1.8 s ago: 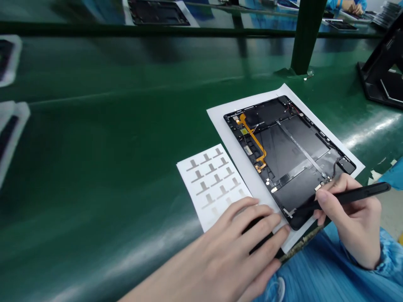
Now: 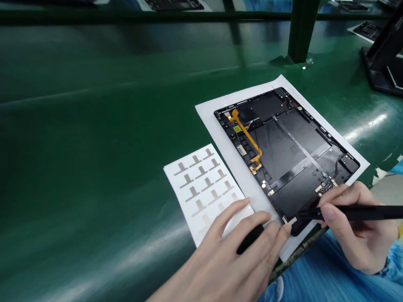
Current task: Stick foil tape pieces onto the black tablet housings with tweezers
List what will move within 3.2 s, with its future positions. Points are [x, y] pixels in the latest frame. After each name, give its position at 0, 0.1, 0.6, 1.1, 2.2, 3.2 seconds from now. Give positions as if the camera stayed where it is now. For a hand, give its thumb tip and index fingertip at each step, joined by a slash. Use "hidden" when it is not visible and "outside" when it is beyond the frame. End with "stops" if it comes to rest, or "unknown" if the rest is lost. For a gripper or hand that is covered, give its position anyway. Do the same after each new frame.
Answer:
black tweezers: [351, 213] [351, 210] [343, 213] [346, 209] [357, 230] [339, 205]
left hand: [273, 260]/[291, 231] [271, 262]/[290, 232] [269, 267]/[286, 239] [255, 242]/[287, 224] [259, 239]/[291, 222] [271, 258]/[288, 240]
right hand: [314, 210]/[325, 225] [310, 210]/[322, 225] [295, 214]/[311, 228] [308, 205]/[324, 231] [308, 221]/[322, 242] [302, 219]/[313, 224]

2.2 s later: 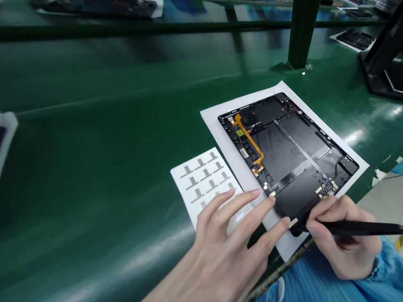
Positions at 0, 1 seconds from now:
black tweezers: [353, 228] [334, 203]
left hand: [257, 238]/[289, 221] [268, 255]/[286, 239]
right hand: [305, 220]/[318, 240] [298, 216]/[308, 222]

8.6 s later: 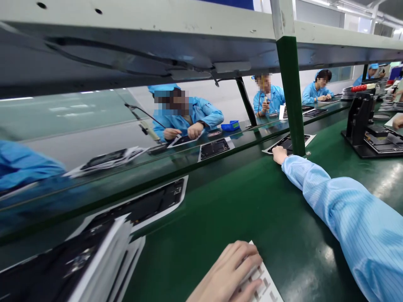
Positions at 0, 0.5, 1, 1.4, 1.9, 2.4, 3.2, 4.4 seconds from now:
black tweezers: hidden [235, 162] [302, 210] [380, 250] [262, 292] [266, 284] [258, 290] [360, 279]
black tablet housing on white liner: [289, 144] [254, 154] [265, 208] [312, 227] [277, 246] stops
white sheet of foil tape pieces: hidden hidden [263, 299] outside outside outside outside [254, 284]
right hand: [271, 158]/[272, 153] [239, 168]/[239, 161] [306, 210]/[298, 212] [376, 250]/[366, 263] outside outside outside [332, 280]/[344, 300]

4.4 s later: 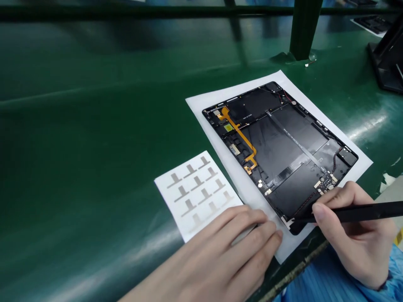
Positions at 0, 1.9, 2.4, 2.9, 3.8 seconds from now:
black tweezers: [349, 214] [348, 207] [343, 207] [349, 203] [353, 220]
right hand: [310, 207]/[322, 229] [310, 208]/[324, 224] [299, 210]/[313, 229] [306, 202]/[321, 224] [298, 221]/[317, 237]

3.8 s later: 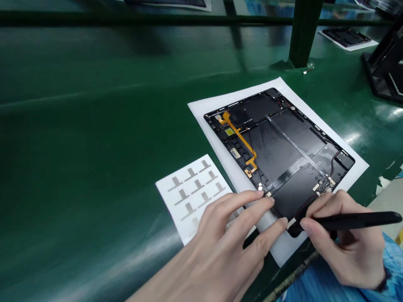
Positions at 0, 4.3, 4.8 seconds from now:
black tweezers: [351, 221] [323, 187] [319, 185]
right hand: [298, 223]/[316, 239] [299, 197]/[321, 203] [291, 201]/[317, 203]

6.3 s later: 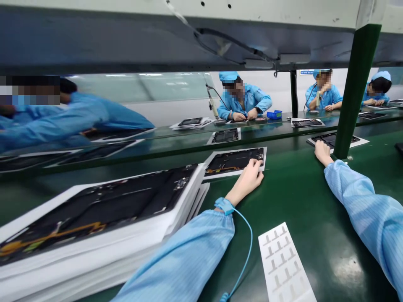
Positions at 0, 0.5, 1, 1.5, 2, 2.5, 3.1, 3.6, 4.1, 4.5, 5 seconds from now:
black tweezers: hidden hidden hidden hidden [377, 228] [386, 224] [314, 236] [313, 238] [307, 235] [306, 236] [372, 253]
black tablet housing on white liner: [233, 161] [230, 160] [221, 171] stops
black tablet housing on white liner: [335, 140] [331, 140] [326, 141] [304, 146] [319, 200] [339, 228] stops
white sheet of foil tape pieces: [285, 267] [285, 267] [285, 267] [285, 267] [285, 267] [296, 279] [292, 272] [292, 271] [293, 272] [292, 271] [292, 264]
T-shaped foil tape piece: hidden hidden hidden hidden hidden hidden [306, 282] [306, 282] [306, 282] [306, 282] [350, 292]
left hand: [266, 170]/[265, 162] [267, 171]/[265, 163] [266, 170]/[265, 162] [265, 168]/[263, 162] [266, 209]/[266, 205] [302, 298]/[311, 248] outside/[315, 237] outside/[313, 234] outside/[314, 234] outside/[313, 232] [317, 299]/[325, 287]
right hand: [312, 149]/[315, 144] [312, 148]/[315, 144] [306, 150]/[308, 145] [277, 147]/[280, 144] [379, 235]/[369, 239] [359, 208]/[364, 244] [301, 247]/[311, 259] [300, 250]/[313, 261] [292, 241]/[307, 256] [291, 244]/[308, 262] [357, 245]/[365, 263]

